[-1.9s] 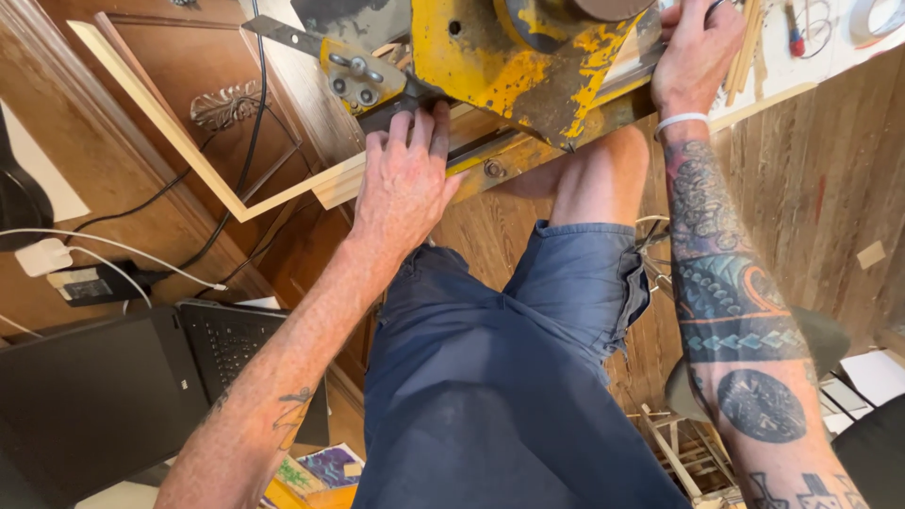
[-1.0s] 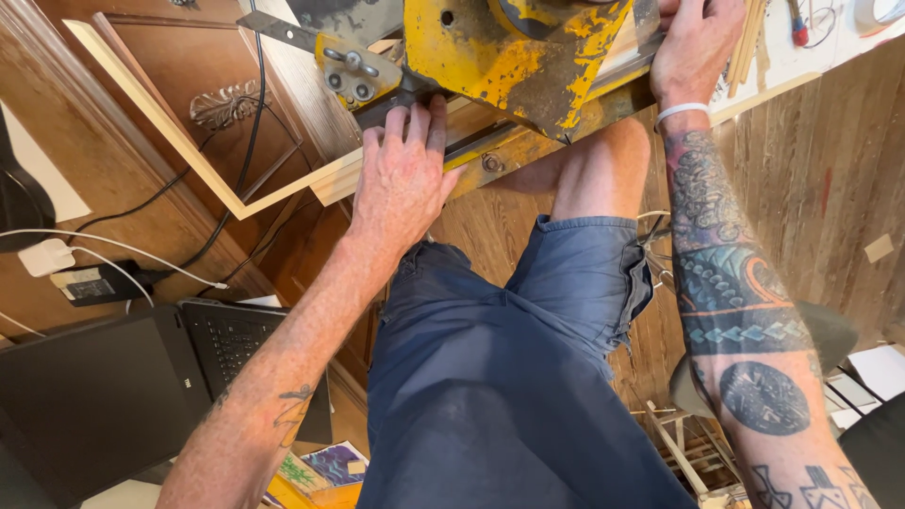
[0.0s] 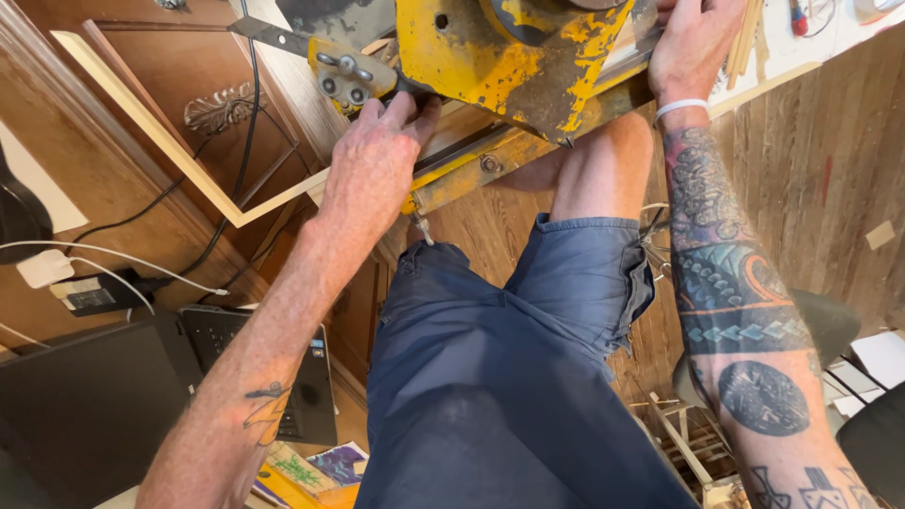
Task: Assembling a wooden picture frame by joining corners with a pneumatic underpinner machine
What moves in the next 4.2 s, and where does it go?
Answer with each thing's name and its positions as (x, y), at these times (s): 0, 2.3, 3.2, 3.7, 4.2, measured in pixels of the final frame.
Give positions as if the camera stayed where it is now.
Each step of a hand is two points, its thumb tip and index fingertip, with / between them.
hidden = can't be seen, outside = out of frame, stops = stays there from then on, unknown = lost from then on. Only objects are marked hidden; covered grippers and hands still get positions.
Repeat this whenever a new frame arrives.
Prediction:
L-shaped wooden frame half: (238, 219) (245, 218) (244, 225) (208, 259) (346, 480)
left hand: (388, 148)/(430, 96) (462, 168)/(429, 98) (391, 161)/(431, 107) (376, 158)/(410, 120) (531, 375)/(562, 313)

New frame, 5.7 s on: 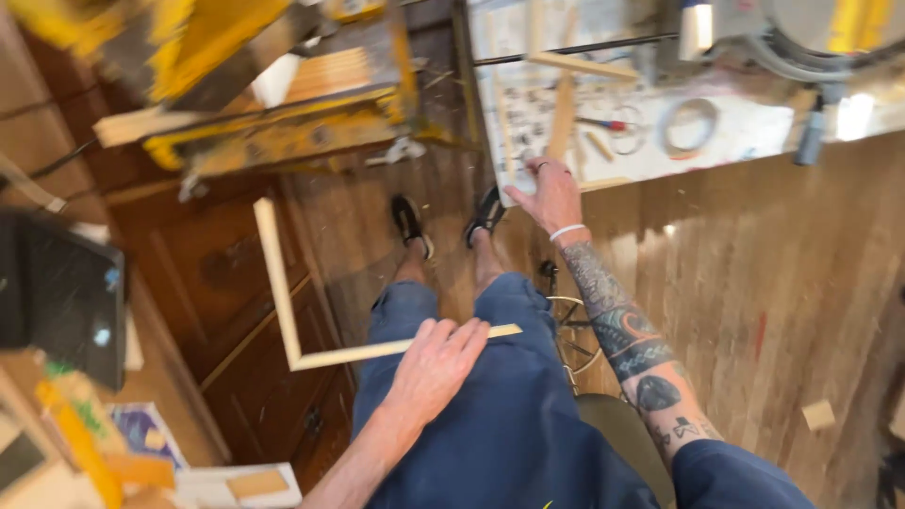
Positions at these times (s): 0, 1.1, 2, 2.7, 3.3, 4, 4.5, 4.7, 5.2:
L-shaped wooden frame half: (297, 362) (219, 335) (267, 324) (228, 355) (236, 351) (211, 356) (263, 354) (259, 365) (230, 373)
L-shaped wooden frame half: (515, 184) (620, 383) (592, 407) (650, 407) (623, 417) (693, 439) (646, 368) (638, 363) (688, 385)
left hand: (467, 344)/(483, 326) (372, 436)/(377, 433) (383, 474)/(384, 475) (382, 471)/(386, 483) (387, 475)/(388, 480) (385, 482)/(387, 485) (420, 496)/(423, 496) (420, 495)/(427, 498) (394, 490)/(402, 493)
right hand: (512, 187)/(529, 168) (601, 376)/(600, 369) (577, 407)/(560, 414) (631, 403)/(616, 405) (605, 411)/(590, 418) (677, 437)/(703, 424) (641, 370)/(636, 326) (636, 366)/(630, 321) (684, 387)/(684, 343)

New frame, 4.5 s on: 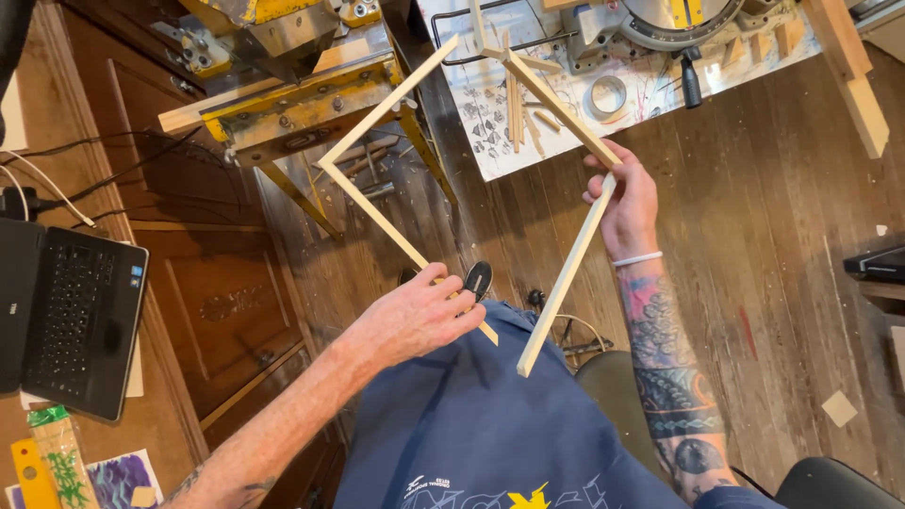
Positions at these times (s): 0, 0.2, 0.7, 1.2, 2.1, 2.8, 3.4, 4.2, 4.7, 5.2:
L-shaped wooden frame half: (325, 163) (322, 175) (301, 174) (299, 216) (304, 170) (345, 100) (354, 92) (364, 68) (358, 79) (373, 82)
L-shaped wooden frame half: (617, 168) (610, 168) (650, 170) (633, 165) (642, 177) (641, 177) (663, 192) (634, 209) (646, 213) (674, 188)
left hand: (463, 311)/(466, 313) (463, 315)/(470, 314) (439, 314)/(446, 315) (472, 297)/(485, 290) (459, 301)/(467, 299) (440, 292)/(440, 294) (433, 282)/(432, 284) (432, 261)/(433, 269) (430, 267)/(434, 271) (431, 278)/(433, 280)
right hand: (613, 167)/(599, 145) (609, 167)/(594, 143) (648, 170)/(636, 143) (633, 162)/(623, 144) (645, 164)/(627, 162) (646, 163)/(633, 152) (672, 169)/(663, 161) (646, 185)/(637, 178) (657, 190)/(648, 184) (692, 169)/(672, 162)

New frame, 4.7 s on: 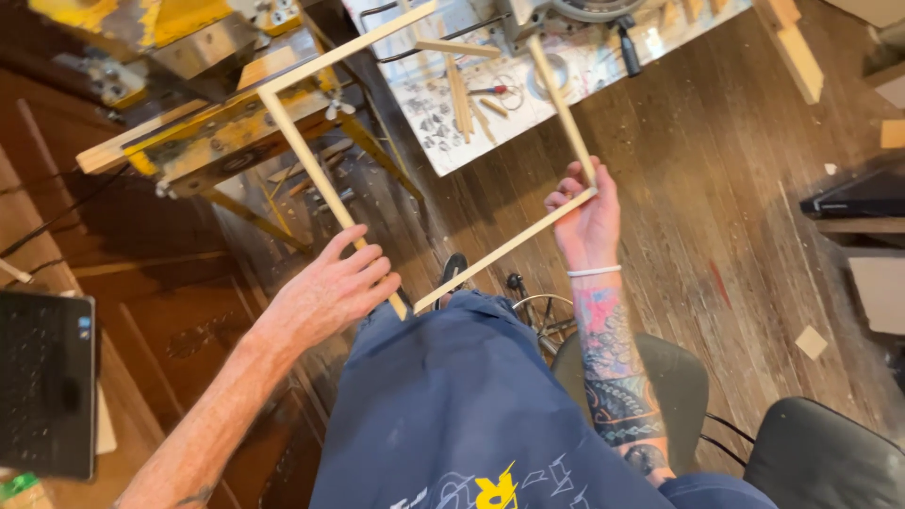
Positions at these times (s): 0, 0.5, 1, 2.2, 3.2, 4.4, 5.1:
L-shaped wooden frame half: (266, 92) (285, 92) (296, 114) (438, 252) (438, 229) (430, 177) (478, 170)
L-shaped wooden frame half: (593, 188) (615, 159) (628, 145) (526, 199) (490, 211) (518, 191) (491, 201)
left hand: (379, 276)/(384, 279) (382, 286)/(385, 288) (418, 287)/(422, 288) (208, 278)/(194, 271) (253, 318)/(237, 336) (153, 271)/(181, 303) (203, 277)/(253, 310)
right hand: (600, 164)/(591, 159) (630, 138)/(610, 133) (644, 127)/(623, 124) (524, 191)/(516, 193) (510, 175)/(488, 207) (511, 156)/(483, 163) (487, 169)/(462, 154)

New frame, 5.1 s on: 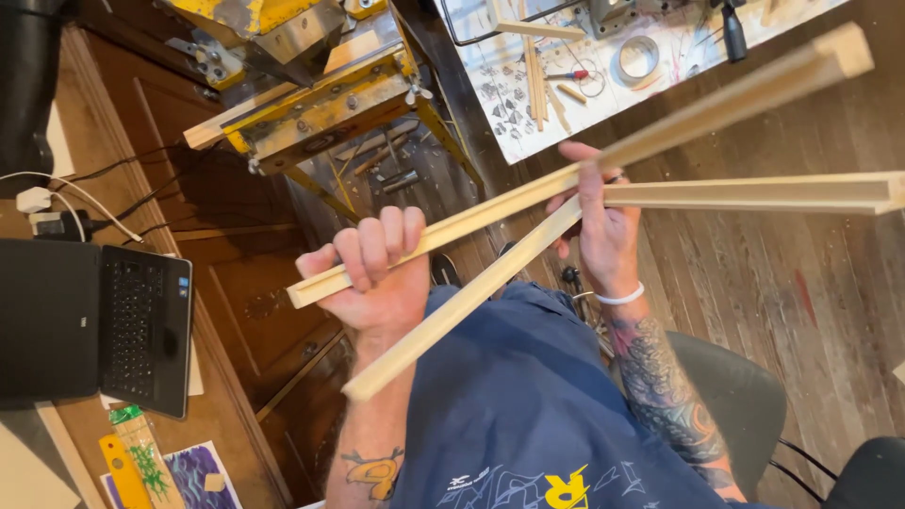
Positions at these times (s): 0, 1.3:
L-shaped wooden frame half: (588, 167) (559, 166)
L-shaped wooden frame half: (590, 198) (575, 180)
left hand: (319, 253)/(358, 287) (502, 285)/(505, 277)
right hand: (592, 164)/(563, 146) (556, 164)/(546, 135)

